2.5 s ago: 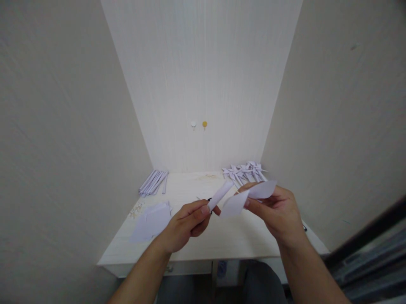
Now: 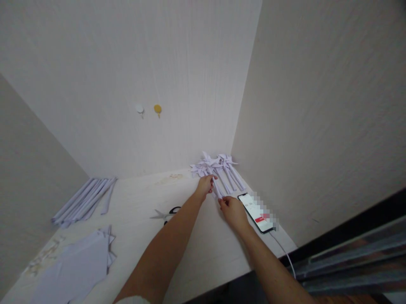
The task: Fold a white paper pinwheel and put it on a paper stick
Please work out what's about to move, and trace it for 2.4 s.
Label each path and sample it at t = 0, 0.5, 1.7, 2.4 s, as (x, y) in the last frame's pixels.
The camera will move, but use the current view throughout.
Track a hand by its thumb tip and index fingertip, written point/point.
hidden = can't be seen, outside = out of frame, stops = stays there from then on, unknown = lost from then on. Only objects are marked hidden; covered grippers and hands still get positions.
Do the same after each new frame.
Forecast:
left hand: (214, 174)/(216, 180) (210, 191)/(211, 191) (212, 202)/(213, 202) (212, 203)/(213, 203)
right hand: (220, 199)/(218, 204) (230, 201)/(231, 198) (259, 226)/(263, 219) (259, 226)/(263, 219)

